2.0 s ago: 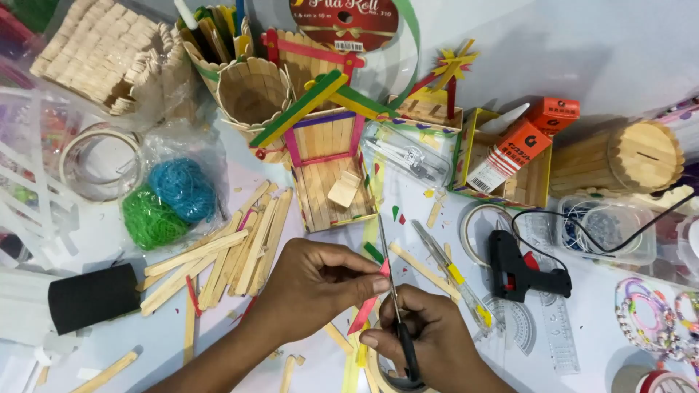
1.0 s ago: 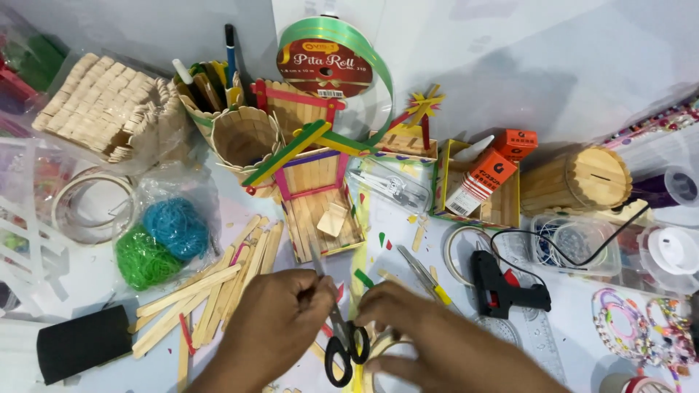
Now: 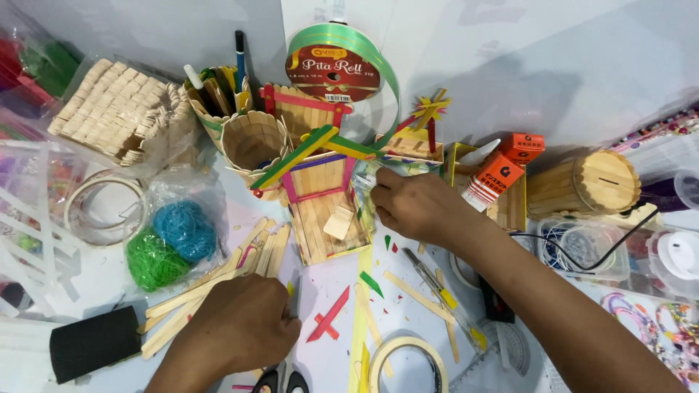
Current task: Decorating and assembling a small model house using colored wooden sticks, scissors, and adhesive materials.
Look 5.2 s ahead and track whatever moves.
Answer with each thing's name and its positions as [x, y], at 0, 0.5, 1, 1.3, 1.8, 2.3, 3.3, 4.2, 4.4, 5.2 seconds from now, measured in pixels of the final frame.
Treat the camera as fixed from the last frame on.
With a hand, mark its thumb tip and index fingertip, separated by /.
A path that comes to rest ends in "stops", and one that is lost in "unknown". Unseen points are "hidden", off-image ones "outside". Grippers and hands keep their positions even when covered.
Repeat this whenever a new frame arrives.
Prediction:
tiny green stick chip: [387, 241] [387, 241] [399, 244] [406, 245] [420, 247] [405, 312] [404, 333] [404, 335] [405, 334] [404, 327]
tiny red stick chip: [413, 226] [438, 240] [471, 264] [472, 266] [459, 266] [424, 310] [406, 340] [406, 341] [407, 341] [407, 330]
left hand: [285, 323]/[267, 336] [366, 288]/[375, 287] [372, 242]/[379, 245] [370, 243]/[381, 243] [412, 248]/[410, 253] [397, 313]/[400, 309] [400, 337]/[420, 255] [399, 341]/[421, 251] [403, 341]/[421, 252] [404, 333]/[419, 256]
right hand: [379, 205]/[390, 207] [443, 247]/[442, 246] [470, 270]/[469, 264] [471, 271]/[466, 265] [455, 271]/[456, 265] [425, 313]/[423, 310] [404, 339]/[399, 316] [413, 339]/[399, 317] [410, 339]/[399, 316] [405, 330]/[399, 303]

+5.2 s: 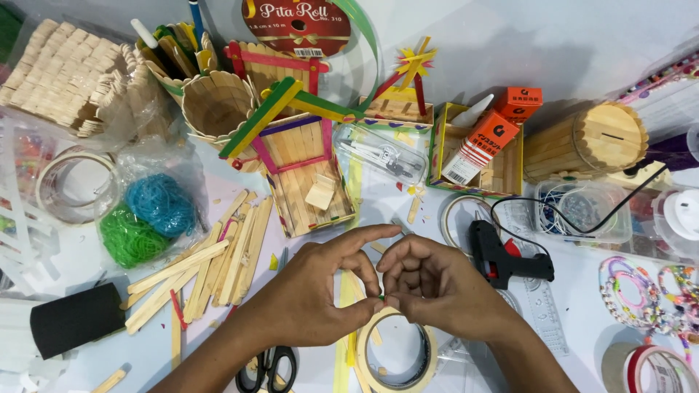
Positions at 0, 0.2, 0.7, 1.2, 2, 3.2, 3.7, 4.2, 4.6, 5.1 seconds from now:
tiny green stick chip: [382, 299] [382, 296] [381, 294] [381, 292] [382, 292] [376, 281] [372, 277] [355, 252] [346, 243] [311, 214]
tiny red stick chip: [386, 302] [386, 299] [385, 296] [384, 295] [385, 296] [378, 280] [383, 270] [377, 256] stops
left hand: [384, 305]/[400, 225] [379, 302]/[397, 226] [382, 300]/[397, 233] [379, 297]/[395, 230] [379, 298]/[394, 229] [375, 285]/[381, 213] [369, 273]/[376, 217] [350, 256]/[351, 206] [342, 244]/[340, 199] [304, 215]/[294, 166]
right hand: [388, 302]/[381, 275] [401, 305]/[380, 275] [396, 302]/[380, 272] [395, 299]/[380, 270] [395, 296]/[380, 267] [381, 287]/[384, 272] [386, 271]/[384, 265] [441, 267]/[434, 248] [448, 299]/[455, 273] [350, 344]/[349, 333]

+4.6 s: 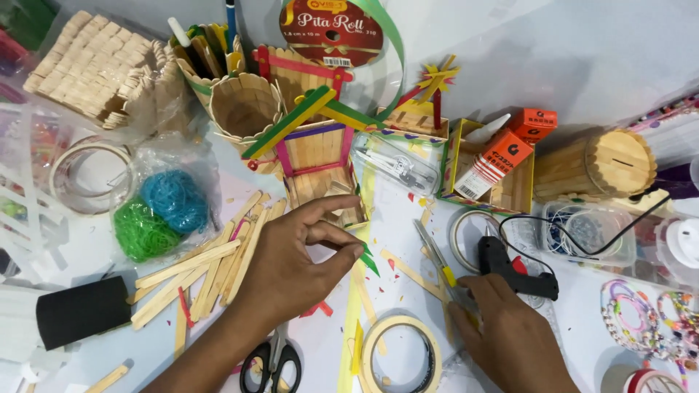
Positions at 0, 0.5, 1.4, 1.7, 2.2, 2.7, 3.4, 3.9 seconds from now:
black-handled scissors: [278, 336] [278, 336] [300, 322] [298, 325] [310, 330] [383, 297] [362, 287] [361, 286]
tiny green stick chip: [364, 248] [334, 217] [328, 212] [326, 214] [313, 209] [331, 221] [339, 232] [338, 233]
left hand: [360, 249]/[359, 204] [327, 217]/[320, 169] [321, 213]/[315, 164] [318, 215]/[310, 161] [305, 213]/[291, 150] [325, 220]/[310, 160] [334, 235]/[326, 173] [333, 236]/[327, 174]
right hand: [454, 310]/[462, 285] [358, 349]/[357, 338] [303, 373]/[317, 367] [277, 368]/[302, 328] [328, 362]/[324, 320] [375, 341]/[382, 288] [362, 327]/[364, 276] [362, 324]/[362, 277]

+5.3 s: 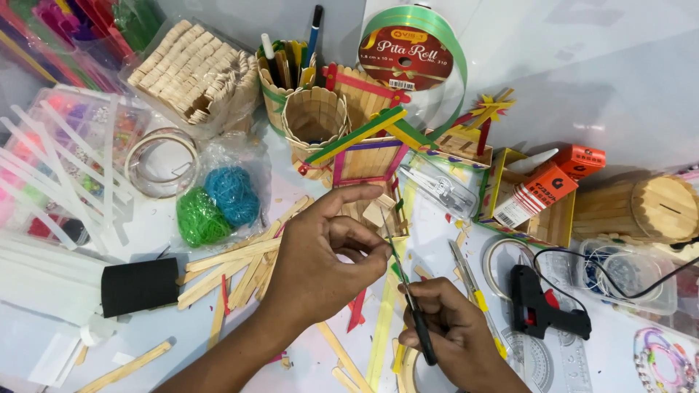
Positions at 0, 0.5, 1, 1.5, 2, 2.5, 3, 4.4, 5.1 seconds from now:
black-handled scissors: [407, 293] [407, 290] [397, 311] [371, 332] stops
tiny green stick chip: [390, 247] [391, 249] [387, 241] [385, 242] [401, 246] [411, 260] [410, 260] [416, 248] [410, 258]
tiny red stick chip: [427, 280] [427, 280] [427, 280] [427, 280] [425, 277] [417, 262] [413, 260] [420, 247] [413, 257]
left hand: [386, 251]/[384, 192] [385, 251]/[384, 195] [384, 241]/[381, 192] [379, 239]/[392, 230] [393, 246]/[399, 216] [406, 260]/[415, 223] [406, 261]/[411, 224] [416, 263]/[412, 216] [407, 260]/[411, 258]
right hand: [400, 336]/[404, 293] [401, 335]/[402, 292] [382, 346]/[391, 308] [398, 321]/[393, 312] [429, 281]/[427, 273] [420, 262]/[415, 265] [416, 260]/[409, 264] [419, 253]/[419, 252] [405, 266]/[407, 269]

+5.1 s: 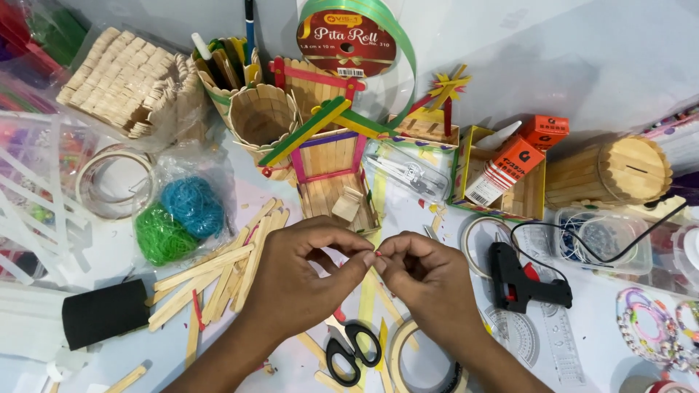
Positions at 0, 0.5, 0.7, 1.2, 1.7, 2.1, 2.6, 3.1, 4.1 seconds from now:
tiny green stick chip: [376, 253] [369, 256] [368, 256] [378, 238] [415, 216] [391, 236] [380, 239] [372, 250] [352, 283]
tiny red stick chip: [378, 252] [372, 251] [371, 250] [384, 235] [421, 216] [399, 235] [386, 239] [375, 244] [415, 241]
left hand: [371, 256]/[374, 254] [365, 242]/[368, 244] [365, 242]/[368, 244] [337, 215]/[352, 210] [335, 215]/[347, 217] [369, 241]/[374, 230] [364, 236]/[373, 232] [366, 241]/[370, 245] [325, 263]/[327, 281]
right hand: [374, 260]/[377, 263] [379, 257]/[375, 251] [373, 261]/[372, 253] [383, 246]/[382, 246] [420, 226]/[418, 224] [396, 244]/[394, 243] [385, 248]/[381, 252] [375, 254]/[374, 257] [430, 249]/[431, 256]

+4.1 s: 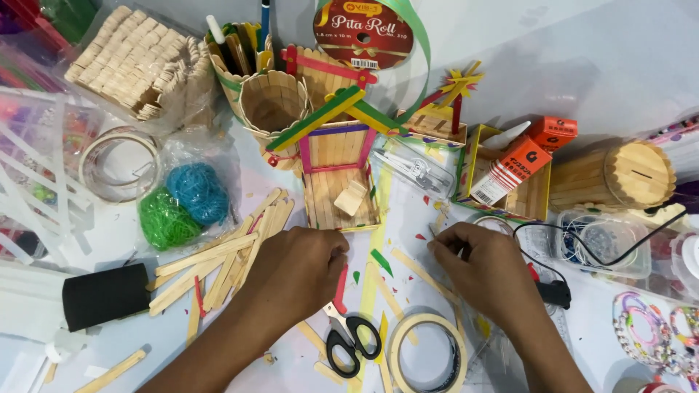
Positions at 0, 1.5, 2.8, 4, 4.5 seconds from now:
long pointed red stick piece: [341, 286] [331, 295] [339, 256] [345, 229] [361, 214]
left hand: [330, 256]/[331, 274] [297, 291]/[311, 295] [349, 281]/[352, 247] [335, 202]/[355, 201] [361, 228]/[362, 192]
right hand: [434, 246]/[435, 252] [351, 285]/[350, 286] [358, 267]/[356, 266] [462, 289]/[462, 270] [393, 322]/[395, 307]

